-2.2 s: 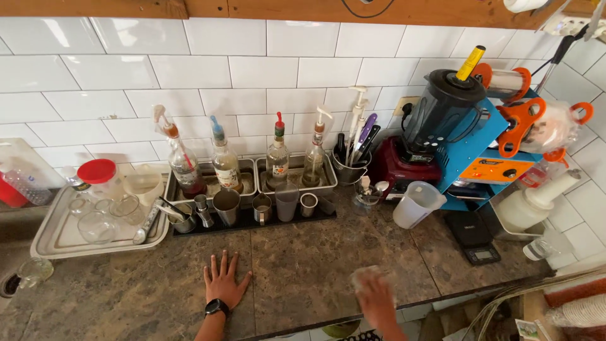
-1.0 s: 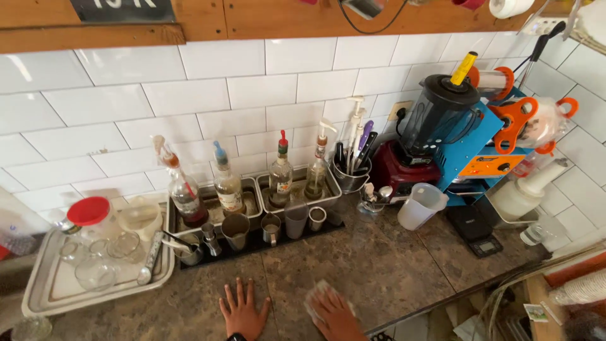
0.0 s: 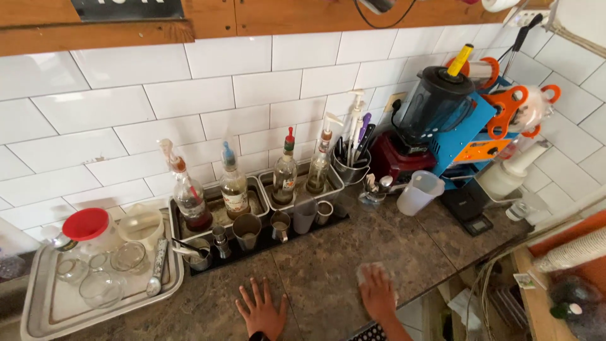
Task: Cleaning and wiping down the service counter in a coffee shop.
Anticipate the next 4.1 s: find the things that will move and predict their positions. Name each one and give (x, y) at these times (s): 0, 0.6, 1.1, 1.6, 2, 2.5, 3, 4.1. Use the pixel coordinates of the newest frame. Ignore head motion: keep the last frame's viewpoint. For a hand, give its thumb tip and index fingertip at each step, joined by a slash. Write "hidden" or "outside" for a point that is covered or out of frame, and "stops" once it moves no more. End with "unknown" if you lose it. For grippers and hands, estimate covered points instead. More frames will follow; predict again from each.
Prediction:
small grey wiping cloth: (376, 282) (347, 301) (321, 307) (345, 279) (374, 287) (335, 302) (328, 287) (390, 258)
right hand: (359, 284)/(360, 268) (329, 306)/(332, 294) (315, 321)/(310, 299) (331, 289)/(333, 267) (359, 294)/(357, 274) (328, 315)/(324, 298) (316, 302)/(314, 280) (373, 260)/(375, 244)

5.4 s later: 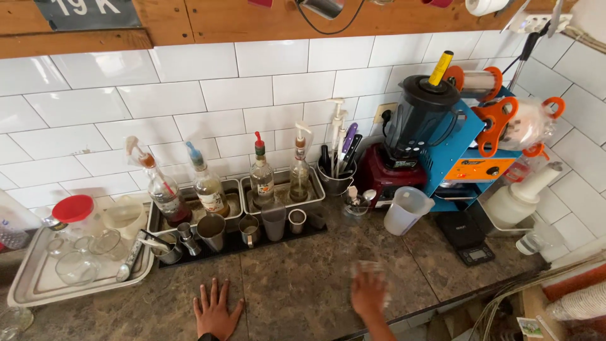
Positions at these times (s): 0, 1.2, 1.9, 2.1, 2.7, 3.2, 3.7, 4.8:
small grey wiping cloth: (370, 282) (381, 280) (363, 274) (318, 284) (339, 277) (369, 280) (370, 283) (326, 295)
right hand: (352, 280)/(358, 263) (362, 281)/(367, 264) (347, 279)/(347, 262) (311, 297)/(303, 284) (327, 287)/(325, 269) (353, 281)/(358, 263) (352, 285)/(359, 267) (318, 308)/(312, 290)

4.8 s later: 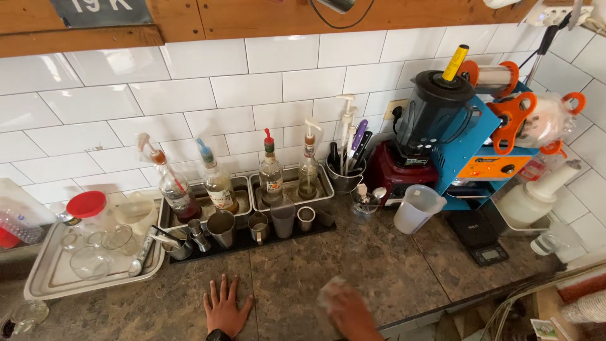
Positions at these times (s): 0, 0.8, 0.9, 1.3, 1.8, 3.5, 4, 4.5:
small grey wiping cloth: (337, 295) (370, 275) (359, 274) (361, 283) (360, 290) (311, 289) (333, 292) (357, 296)
right hand: (329, 307)/(324, 289) (351, 277)/(358, 259) (343, 276)/(348, 258) (344, 289)/(346, 271) (350, 299)/(349, 281) (317, 290)/(320, 272) (316, 295)/(323, 275) (339, 292)/(347, 276)

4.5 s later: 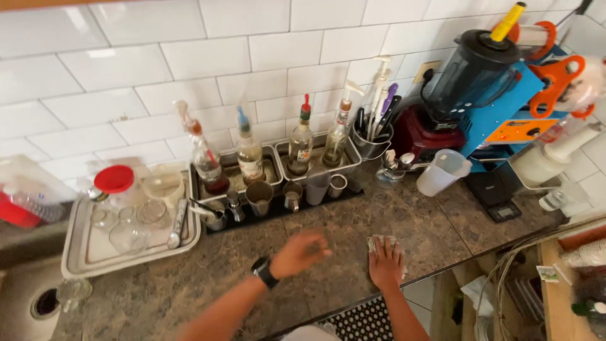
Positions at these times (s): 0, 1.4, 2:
small grey wiping cloth: (386, 255) (410, 255) (405, 250)
left hand: (328, 256)/(322, 254) (298, 262)/(283, 246) (296, 261)/(282, 243)
right hand: (369, 252)/(375, 237) (390, 255)/(398, 238) (386, 253)/(392, 236)

